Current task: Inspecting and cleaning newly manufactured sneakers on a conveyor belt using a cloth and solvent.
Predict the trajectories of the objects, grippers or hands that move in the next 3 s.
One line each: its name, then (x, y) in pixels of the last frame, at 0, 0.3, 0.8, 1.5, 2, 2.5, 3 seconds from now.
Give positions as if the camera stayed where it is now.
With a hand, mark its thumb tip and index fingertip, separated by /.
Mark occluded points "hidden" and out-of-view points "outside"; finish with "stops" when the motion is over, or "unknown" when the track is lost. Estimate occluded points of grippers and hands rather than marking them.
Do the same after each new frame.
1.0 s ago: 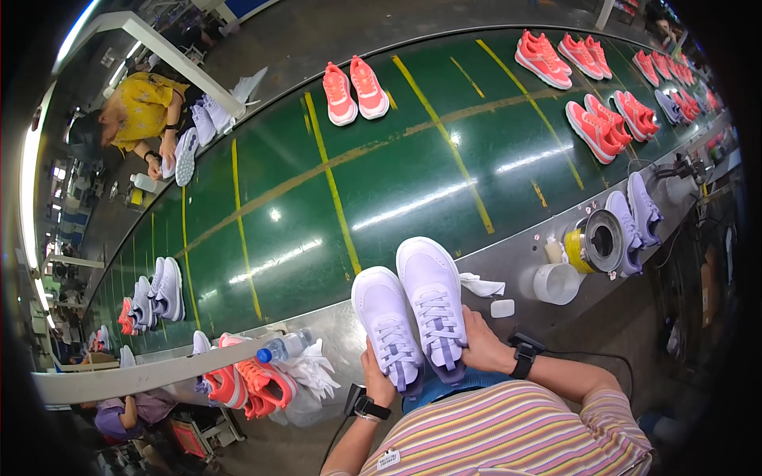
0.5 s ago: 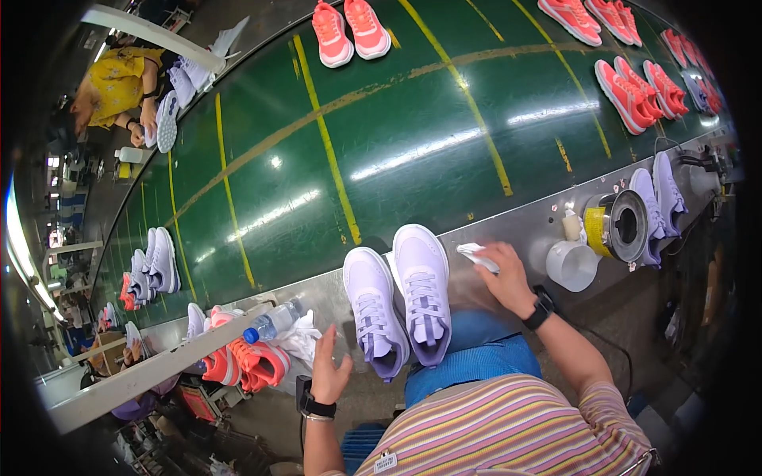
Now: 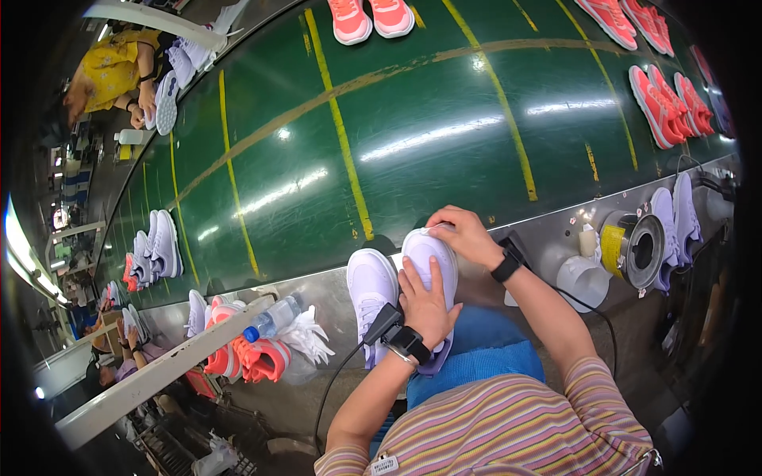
small white cloth: (444, 227) (421, 234) (431, 225) (433, 225) (448, 221) (601, 253) (647, 255)
left hand: (449, 303)/(430, 258) (449, 306)/(434, 260) (452, 309)/(440, 262) (451, 309)/(440, 263) (449, 308)/(437, 262) (437, 304)/(424, 254) (427, 301)/(415, 251)
right hand: (436, 229)/(434, 225) (416, 241)/(415, 237) (429, 236)/(431, 234) (430, 238)/(431, 234) (440, 234)/(439, 231) (588, 260)/(584, 248) (641, 254)/(643, 250)

